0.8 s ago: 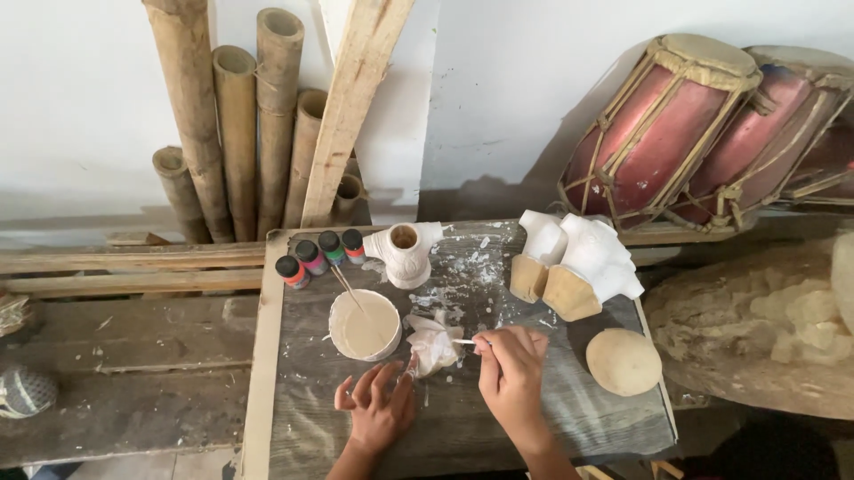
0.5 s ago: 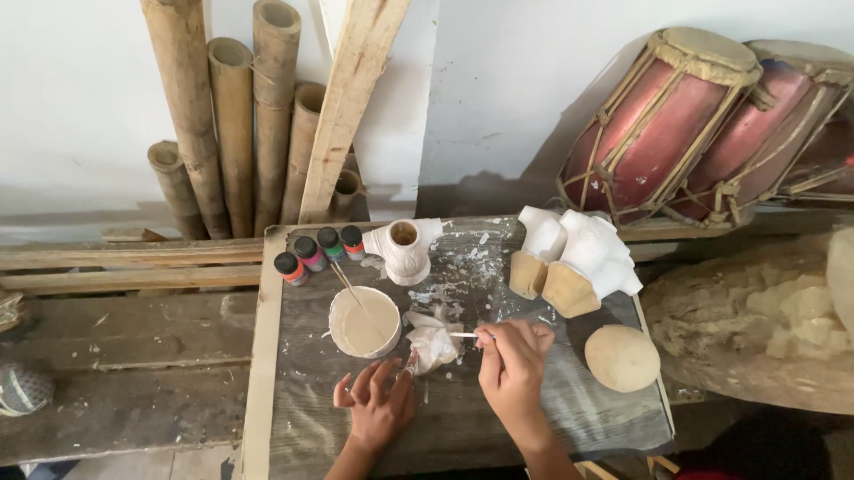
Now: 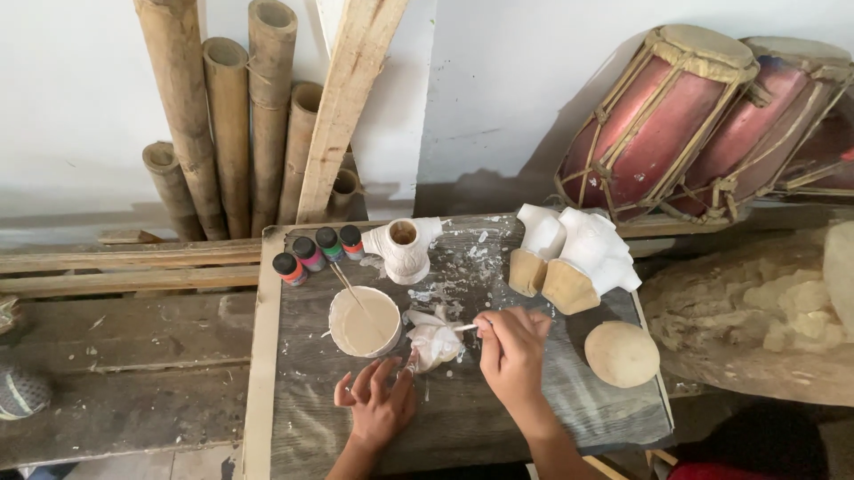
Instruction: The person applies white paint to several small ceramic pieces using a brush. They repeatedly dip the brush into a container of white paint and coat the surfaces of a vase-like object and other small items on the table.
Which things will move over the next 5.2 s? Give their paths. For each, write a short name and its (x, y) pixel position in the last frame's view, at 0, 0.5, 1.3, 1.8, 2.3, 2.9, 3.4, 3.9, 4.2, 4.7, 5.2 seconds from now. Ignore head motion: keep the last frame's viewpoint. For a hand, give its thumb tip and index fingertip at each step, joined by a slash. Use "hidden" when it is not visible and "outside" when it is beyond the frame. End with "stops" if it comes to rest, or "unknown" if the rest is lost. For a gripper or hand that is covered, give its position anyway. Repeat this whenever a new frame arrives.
thin white paintbrush with blue end: (471, 327) (468, 328) (478, 334) (479, 345) (372, 331) (377, 324) (385, 326) (475, 311) (499, 334) (490, 339) (496, 330)
left hand: (402, 379)/(408, 374) (402, 378)/(407, 377) (403, 378)/(414, 358) (405, 391)/(417, 379) (378, 360)/(321, 364) (390, 350)/(294, 314) (393, 350)/(307, 314) (390, 352)/(301, 311) (383, 386)/(334, 367) (429, 393)/(410, 377) (432, 388)/(415, 376)
right hand: (485, 321)/(477, 330) (477, 322)/(470, 334) (498, 332)/(485, 340) (521, 349)/(503, 348) (381, 324)/(372, 324) (368, 321)/(363, 323) (396, 320)/(387, 322) (526, 297)/(510, 306) (547, 320)/(529, 332) (527, 325)/(513, 335) (535, 319)/(519, 327)

